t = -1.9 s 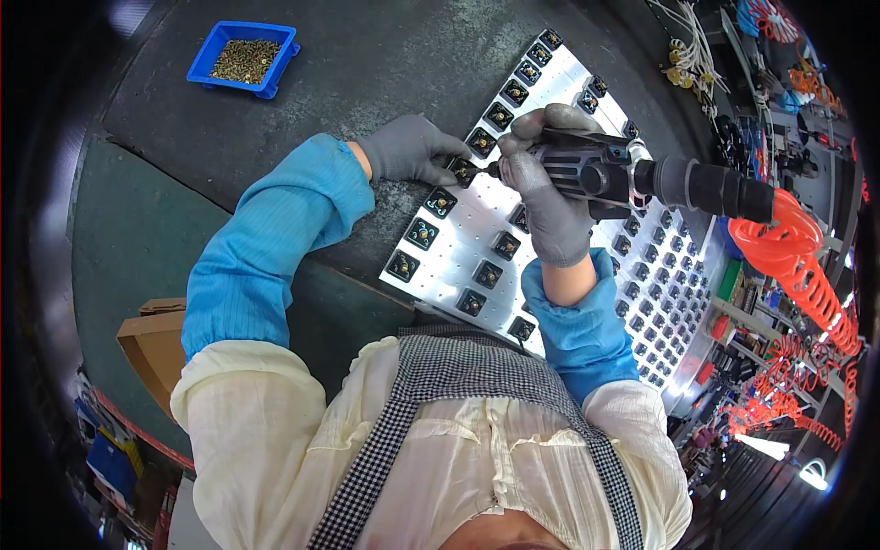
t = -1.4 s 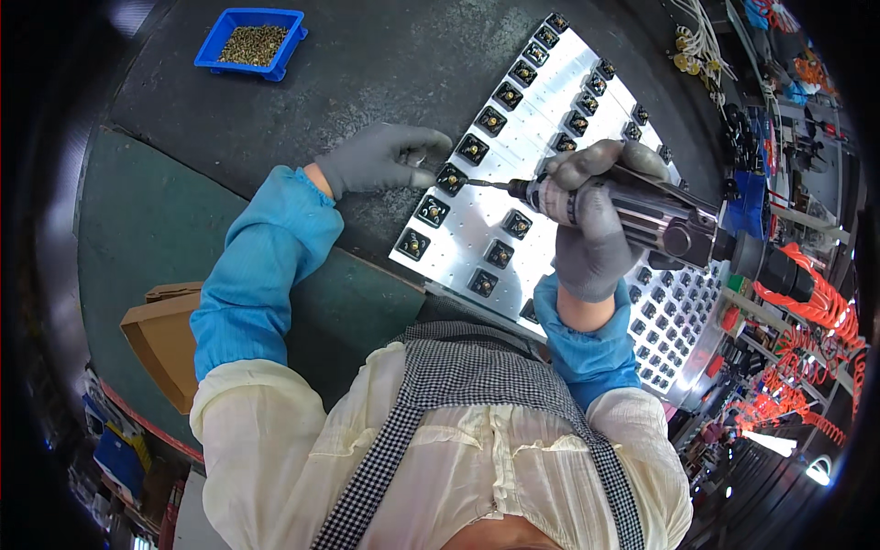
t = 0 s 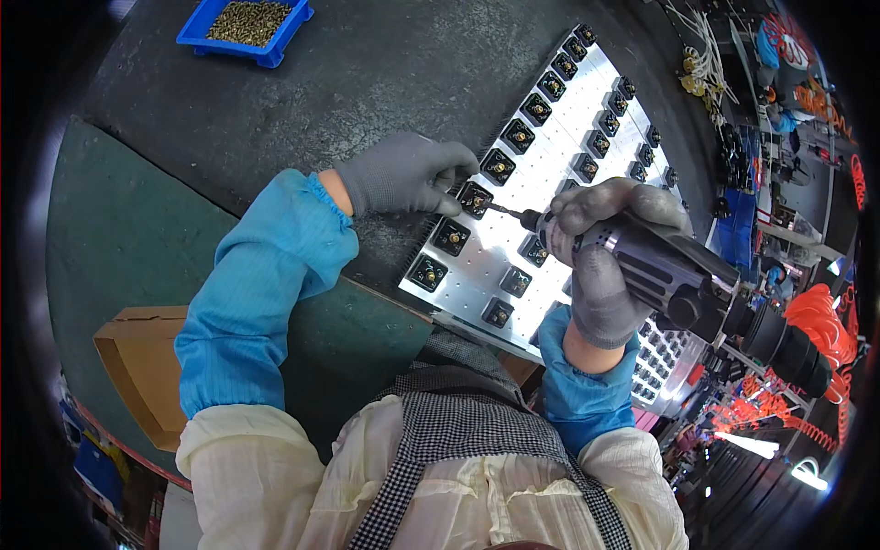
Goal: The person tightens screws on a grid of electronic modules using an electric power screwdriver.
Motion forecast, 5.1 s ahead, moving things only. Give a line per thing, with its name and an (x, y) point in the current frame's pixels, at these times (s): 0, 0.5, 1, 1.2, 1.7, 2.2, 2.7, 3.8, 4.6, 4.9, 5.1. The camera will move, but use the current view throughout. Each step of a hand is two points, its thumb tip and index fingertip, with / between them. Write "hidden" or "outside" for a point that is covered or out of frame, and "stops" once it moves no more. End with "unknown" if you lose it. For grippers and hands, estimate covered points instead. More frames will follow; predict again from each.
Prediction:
black power screwdriver: (663, 274) (654, 269) (653, 264) (656, 258) (655, 264) (653, 253) (660, 254) (644, 320) (627, 321) (620, 318) (616, 311)
left hand: (455, 216)/(471, 170) (458, 218)/(478, 180) (458, 218)/(481, 182) (458, 218)/(480, 184) (456, 218)/(478, 181) (455, 217)/(478, 180) (457, 215)/(479, 178) (432, 248)/(453, 209) stops
right hand: (583, 264)/(641, 185) (584, 243)/(646, 171) (575, 230)/(636, 167) (580, 226)/(639, 165) (553, 216)/(628, 174) (553, 210)/(623, 164) (570, 209)/(633, 157) (581, 289)/(650, 239) (521, 287)/(583, 238) (516, 287)/(572, 243) (517, 274)/(571, 232)

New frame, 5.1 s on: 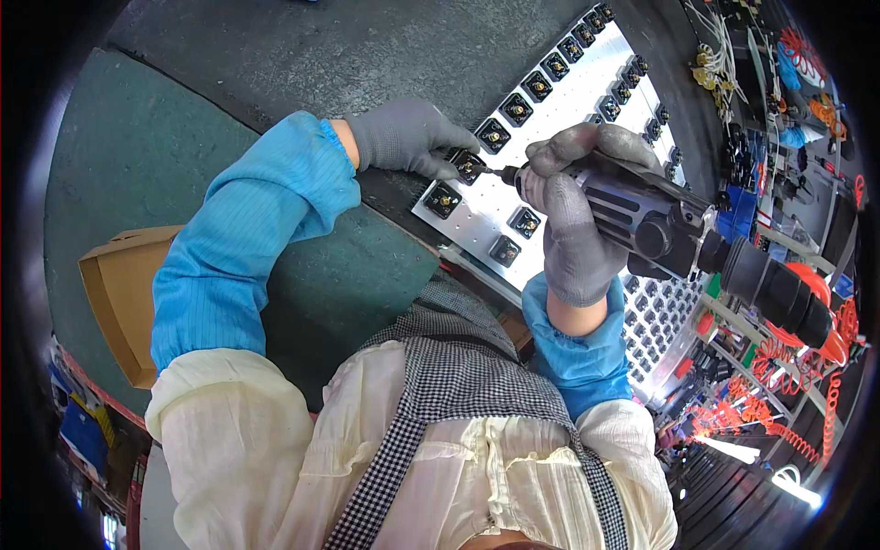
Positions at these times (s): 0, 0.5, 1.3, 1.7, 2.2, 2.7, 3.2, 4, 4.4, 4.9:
black power screwdriver: (641, 217) (640, 222) (642, 212) (658, 281) (631, 290) (612, 287) (597, 274) (599, 267) (597, 266) (676, 317)
left hand: (448, 179)/(476, 148) (447, 179)/(477, 147) (449, 179)/(474, 144) (421, 213)/(452, 167) (428, 213)/(454, 177) (426, 214)/(451, 175) (428, 211)/(455, 177) (428, 211)/(453, 175) (426, 212)/(449, 174) (419, 223)/(445, 166)
right hand: (547, 177)/(600, 139) (546, 179)/(599, 135) (550, 174)/(606, 133) (607, 260)/(663, 196) (567, 258)/(624, 199) (518, 260)/(573, 211) (503, 247)/(554, 194) (499, 235)/(551, 184) (498, 235)/(549, 185) (618, 292)/(685, 242)

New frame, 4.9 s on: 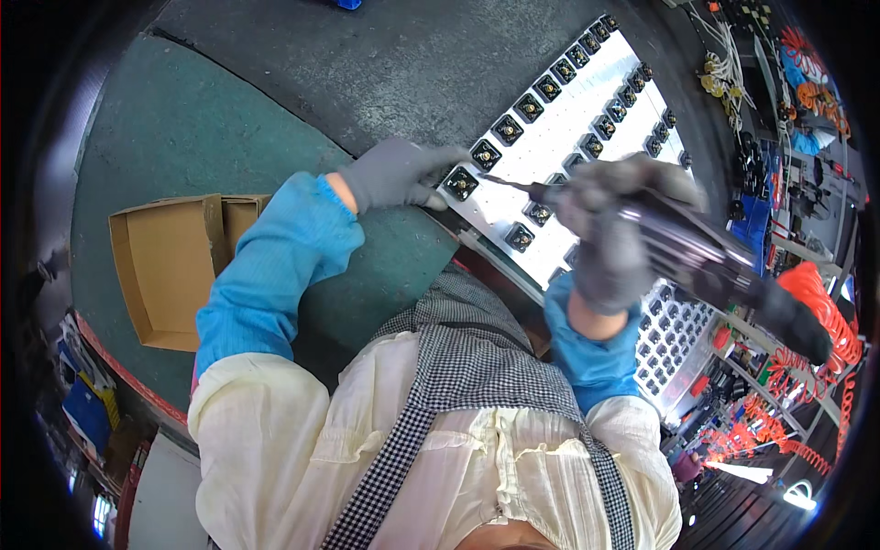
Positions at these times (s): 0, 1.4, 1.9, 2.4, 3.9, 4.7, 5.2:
black power screwdriver: (667, 243) (645, 308) (642, 300) (635, 290) (642, 278) (678, 278) (665, 269)
left hand: (440, 205)/(464, 154) (505, 244)/(519, 215) (507, 244)/(516, 217) (503, 241)/(515, 216) (504, 241)/(512, 216) (526, 212)/(543, 184) (524, 214)/(540, 190)
right hand: (611, 225)/(663, 173) (591, 290)/(621, 263) (584, 272)/(616, 250) (579, 268)/(612, 239) (583, 257)/(614, 227) (647, 249)/(683, 230) (620, 235)/(656, 215)

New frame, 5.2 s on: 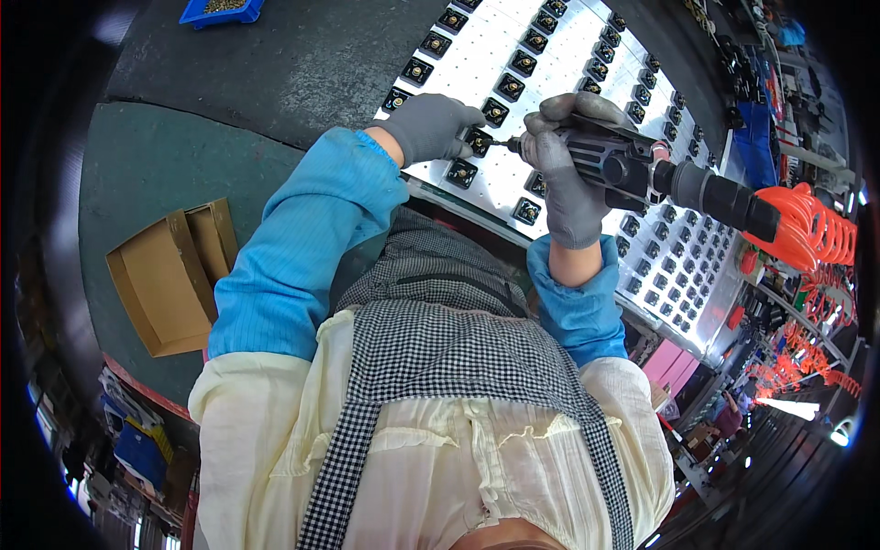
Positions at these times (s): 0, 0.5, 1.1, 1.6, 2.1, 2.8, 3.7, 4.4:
black power screwdriver: (610, 159) (603, 156) (596, 148) (594, 150) (593, 146) (661, 149) (629, 121) (626, 112)
left hand: (466, 151)/(479, 123) (468, 156)/(481, 127) (463, 155)/(477, 130) (464, 155)/(479, 129) (464, 154)/(475, 130) (468, 152)/(478, 125) (478, 124)/(493, 97) (477, 125)/(494, 100)
right hand: (538, 132)/(576, 98) (532, 128)/(572, 94) (520, 125)/(561, 89) (517, 124)/(557, 86) (516, 123)/(559, 87) (597, 116)/(637, 80) (562, 95)/(602, 68) (560, 84)/(600, 53)

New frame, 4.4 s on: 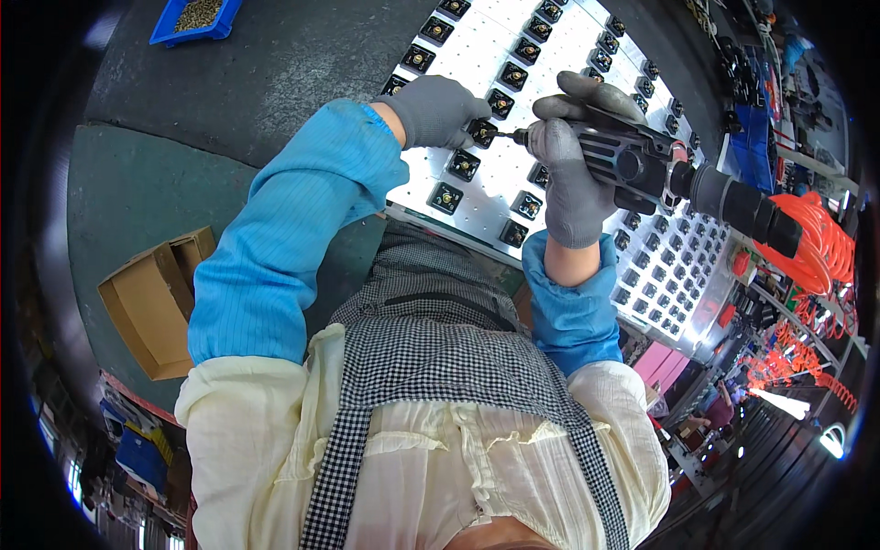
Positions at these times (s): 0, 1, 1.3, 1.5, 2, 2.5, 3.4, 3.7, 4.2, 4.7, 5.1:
black power screwdriver: (623, 157) (614, 142) (614, 143) (612, 144) (617, 136) (655, 153) (675, 133) (680, 136) (641, 112) (648, 102) (637, 99)
left hand: (463, 143)/(481, 116) (464, 144)/(484, 119) (465, 146)/(484, 120) (466, 145)/(485, 120) (466, 144)/(483, 119) (468, 144)/(486, 117) (485, 116)/(496, 90) stops
right hand: (552, 121)/(600, 86) (543, 114)/(584, 82) (543, 112)/(577, 82) (538, 115)/(579, 81) (540, 111)/(587, 74) (582, 121)/(619, 78) (621, 100)/(658, 73) (627, 99)/(668, 78) (576, 92)/(603, 50) (574, 75)/(609, 43) (565, 73)/(604, 40)

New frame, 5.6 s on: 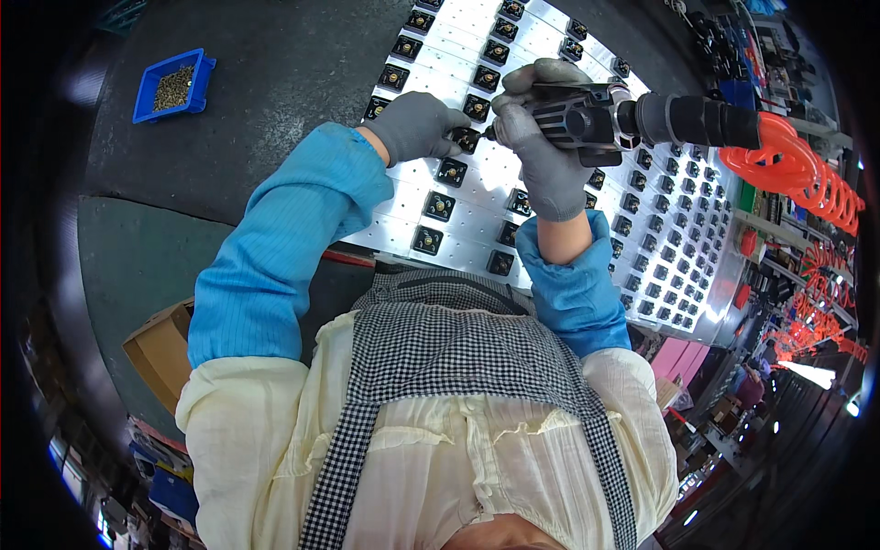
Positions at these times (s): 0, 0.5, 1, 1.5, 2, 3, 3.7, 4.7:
black power screwdriver: (582, 117) (579, 115) (651, 124) (635, 105) (602, 75) (592, 69) (592, 68) (637, 63)
left hand: (453, 152)/(464, 126) (454, 152)/(461, 125) (453, 153)/(464, 126) (462, 120)/(470, 91) (460, 121)/(470, 97) (457, 122)/(470, 96) (465, 119)/(464, 101) (472, 90)/(480, 65)
right hand: (503, 110)/(537, 66) (504, 108)/(536, 64) (566, 96)/(602, 51) (572, 79)/(608, 46) (530, 74)/(547, 35) (521, 65)/(543, 28) (521, 62)/(546, 21) (577, 40)/(606, 12)

